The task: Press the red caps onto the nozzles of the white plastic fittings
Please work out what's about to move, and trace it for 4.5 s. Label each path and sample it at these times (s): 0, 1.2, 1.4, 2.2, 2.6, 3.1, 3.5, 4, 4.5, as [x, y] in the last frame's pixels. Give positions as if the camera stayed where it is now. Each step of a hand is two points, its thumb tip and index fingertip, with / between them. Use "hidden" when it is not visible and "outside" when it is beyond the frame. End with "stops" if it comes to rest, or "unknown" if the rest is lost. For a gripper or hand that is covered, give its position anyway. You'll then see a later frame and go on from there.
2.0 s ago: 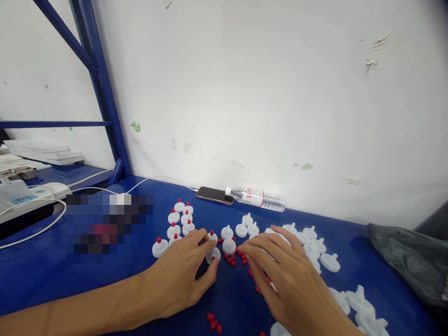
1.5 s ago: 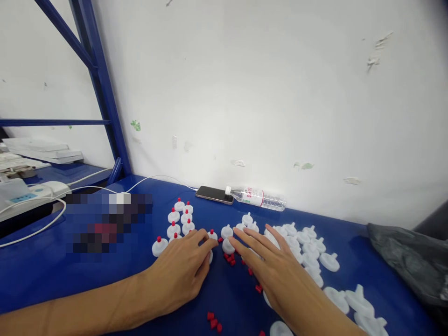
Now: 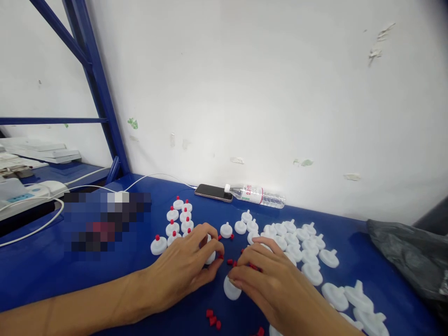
white plastic nozzle fitting: [232, 287] [243, 275] [239, 277] [236, 272] [234, 269] [232, 277] [231, 281] hidden hidden
small red cap: [221, 256] hidden hidden hidden [228, 271] hidden hidden hidden hidden
left hand: [214, 256]/[222, 255] [221, 283]/[231, 285] [223, 285]/[231, 289] [223, 274]/[229, 274] [225, 279]/[227, 271] [222, 308]/[230, 251] [225, 315]/[237, 273] [231, 319]/[234, 307] [226, 323]/[227, 306]
right hand: [237, 273]/[231, 282] [238, 285]/[228, 260] [233, 284]/[224, 265] [251, 274]/[224, 259] [253, 273]/[225, 256] [250, 289]/[218, 280] [245, 297]/[216, 281] [243, 295]/[218, 286] [240, 294]/[223, 295]

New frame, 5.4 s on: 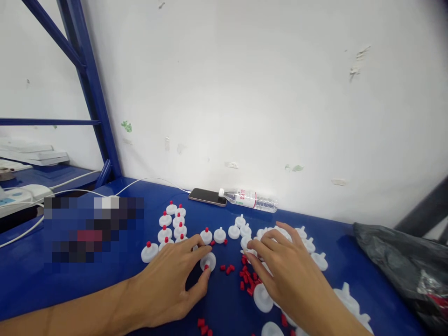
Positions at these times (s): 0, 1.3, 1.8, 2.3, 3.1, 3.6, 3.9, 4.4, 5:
white plastic nozzle fitting: [208, 262] hidden hidden hidden [224, 314] [213, 266] [205, 271] [205, 268] [207, 263]
white plastic nozzle fitting: hidden [248, 256] [252, 255] [246, 248] [243, 251] [245, 249] [245, 251] [244, 252] [235, 264]
small red cap: [206, 268] hidden hidden hidden [209, 317] [197, 268] [205, 264] [205, 261] [207, 257]
right hand: [252, 248]/[249, 253] [256, 249]/[252, 258] [256, 254]/[248, 250] [249, 252]/[243, 243] [246, 253]/[240, 246] [246, 252]/[241, 244] [246, 253]/[240, 246] [244, 254]/[239, 245] [236, 266]/[229, 255]

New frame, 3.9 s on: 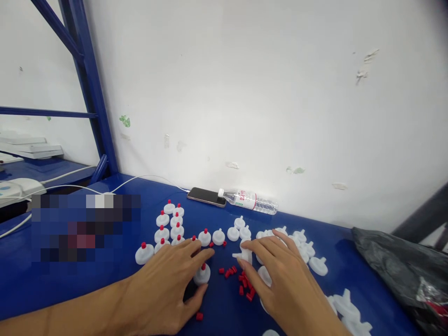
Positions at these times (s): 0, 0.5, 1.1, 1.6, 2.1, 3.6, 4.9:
white plastic nozzle fitting: [202, 274] [202, 272] [206, 267] [209, 263] [209, 254] stops
white plastic nozzle fitting: [245, 255] [244, 256] [234, 269] [234, 274] [234, 274] [246, 261] [234, 274]
small red cap: [203, 267] [203, 264] [205, 261] [208, 257] [209, 253] stops
small red cap: hidden hidden hidden hidden hidden [226, 272] [217, 278]
left hand: [199, 282]/[214, 260] [201, 319]/[202, 321] [206, 287]/[215, 286] [198, 284]/[211, 283] [195, 269]/[199, 265] [207, 288]/[228, 269] [210, 282]/[222, 281]
right hand: [246, 257]/[240, 249] [244, 258]/[239, 248] [236, 272]/[229, 259] [234, 277]/[227, 264] [234, 277]/[227, 267] [247, 259]/[238, 251] [233, 277]/[227, 264]

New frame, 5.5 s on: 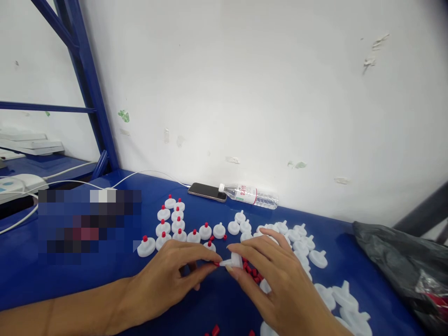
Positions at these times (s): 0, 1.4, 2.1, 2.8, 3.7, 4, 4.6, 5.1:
white fitting with red cap: [194, 238] [194, 238] [194, 238] [194, 238] [187, 232] stops
white plastic nozzle fitting: [209, 247] [209, 247] [209, 247] [209, 247] [200, 230] stops
white plastic nozzle fitting: [234, 261] [214, 283] [215, 278] [207, 274] [202, 263] [201, 264] [200, 266] [198, 269]
white plastic nozzle fitting: [246, 238] [246, 238] [246, 238] [246, 238] [246, 238] [244, 239] [238, 245] [239, 245]
white fitting with red cap: [205, 231] [205, 231] [205, 231] [205, 231] [202, 221] stops
white fitting with red cap: [179, 237] [179, 237] [179, 237] [179, 237] [172, 236] [169, 237] [170, 240] [170, 240]
white fitting with red cap: [163, 242] [163, 242] [163, 242] [163, 242] [154, 242] stops
white fitting with red cap: [146, 246] [146, 246] [146, 246] [146, 246] [137, 249] stops
small red cap: [209, 244] [209, 244] [209, 244] [209, 244] [201, 225] stops
small red cap: [217, 263] [213, 305] [215, 297] [207, 267] hidden hidden hidden [198, 259]
left hand: [215, 267]/[225, 263] [217, 329]/[235, 275] [218, 315]/[229, 278] [208, 271]/[222, 271] [200, 257]/[205, 258] [199, 251]/[204, 253] outside/[211, 316] [214, 329]/[215, 318]
right hand: [236, 266]/[229, 252] [236, 289]/[214, 286] [231, 291]/[215, 286] [251, 250]/[236, 247] [259, 249]/[242, 236] [257, 250]/[238, 236] [248, 251]/[235, 245] [253, 250]/[238, 246]

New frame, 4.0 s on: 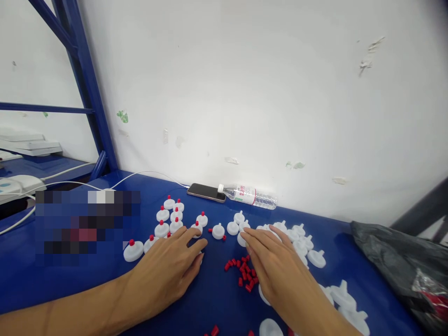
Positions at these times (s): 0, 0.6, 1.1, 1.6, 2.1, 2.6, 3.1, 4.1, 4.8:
white plastic nozzle fitting: [243, 239] [237, 245] [238, 245] [222, 247] [223, 248] [222, 255] [216, 268] [214, 268] [228, 261]
small red cap: hidden hidden [213, 318] hidden hidden hidden [215, 261] [213, 260] [219, 268]
left hand: [198, 252]/[203, 254] outside/[210, 316] [213, 329]/[215, 318] [211, 279]/[224, 280] [210, 262]/[222, 265] [210, 257]/[221, 259] [211, 260]/[221, 261] [214, 263]/[224, 260] [211, 280]/[228, 287]
right hand: [257, 250]/[237, 237] [248, 251]/[234, 245] [252, 250]/[237, 246] [242, 256]/[227, 244] [256, 272]/[220, 250] [255, 277]/[218, 253] [233, 287]/[210, 268] [243, 282]/[217, 272] [233, 270]/[229, 267]

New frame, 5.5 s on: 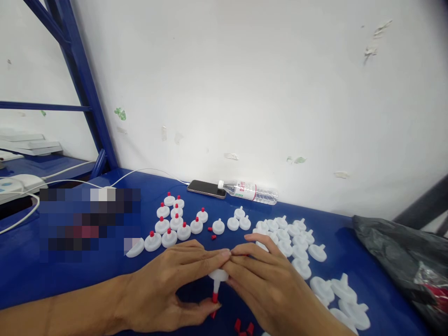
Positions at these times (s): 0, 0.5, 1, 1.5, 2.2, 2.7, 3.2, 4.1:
white plastic nozzle fitting: [218, 275] [217, 280] [223, 269] [210, 278] [207, 276] [204, 259] hidden hidden
small red cap: [215, 298] [214, 301] [215, 287] [215, 282] [207, 270] [203, 254] [200, 241] hidden
left hand: [214, 297]/[235, 254] [213, 303]/[236, 258] [212, 285]/[232, 256] [215, 285]/[227, 277] [208, 283]/[232, 268] [205, 259]/[222, 260] [201, 253]/[223, 247] [206, 253]/[219, 258]
right hand: [236, 272]/[218, 270] [239, 277]/[218, 278] [232, 271]/[225, 274] [250, 248]/[240, 252] [246, 252]/[238, 257] [253, 248]/[233, 241] [251, 249]/[233, 243] [250, 250]/[235, 246]

